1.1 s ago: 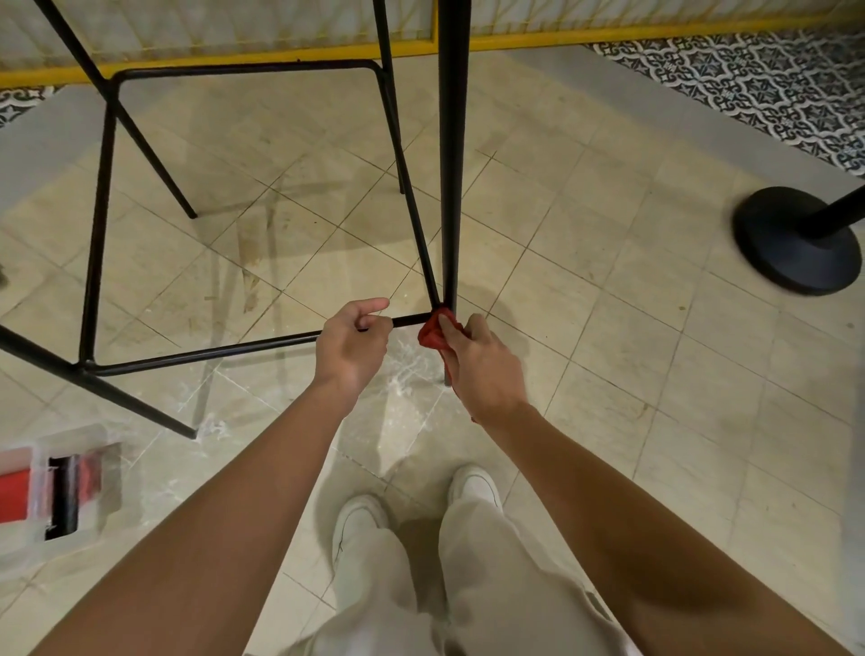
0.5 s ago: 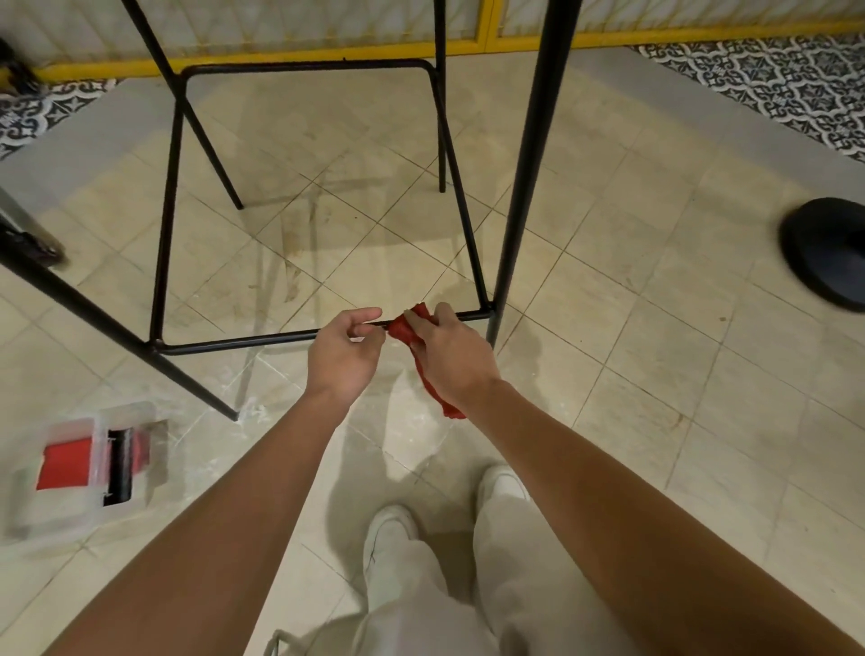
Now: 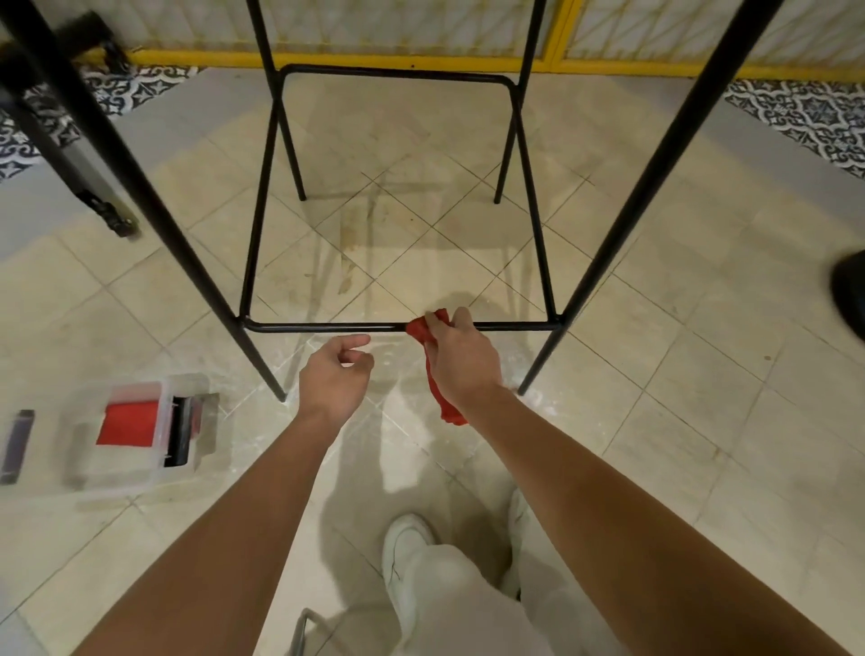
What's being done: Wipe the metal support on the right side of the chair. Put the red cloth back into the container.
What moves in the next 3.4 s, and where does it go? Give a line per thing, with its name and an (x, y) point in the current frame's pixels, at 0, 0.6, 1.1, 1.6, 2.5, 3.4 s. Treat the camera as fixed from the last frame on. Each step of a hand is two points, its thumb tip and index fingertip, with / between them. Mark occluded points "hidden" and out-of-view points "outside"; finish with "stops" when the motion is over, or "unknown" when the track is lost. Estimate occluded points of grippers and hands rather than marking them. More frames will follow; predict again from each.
red cloth: (430, 346) (289, 370) (243, 370) (141, 433) (80, 433) (113, 424)
left hand: (362, 351)/(369, 333) (286, 360)/(302, 365) (204, 352)/(226, 348) (108, 435)/(118, 413) (36, 451)/(18, 439) (103, 424)/(102, 413)
right hand: (433, 331)/(429, 304) (292, 375)/(281, 308) (230, 399)/(262, 388) (143, 438)/(158, 437) (83, 433)/(80, 394) (131, 421)/(116, 408)

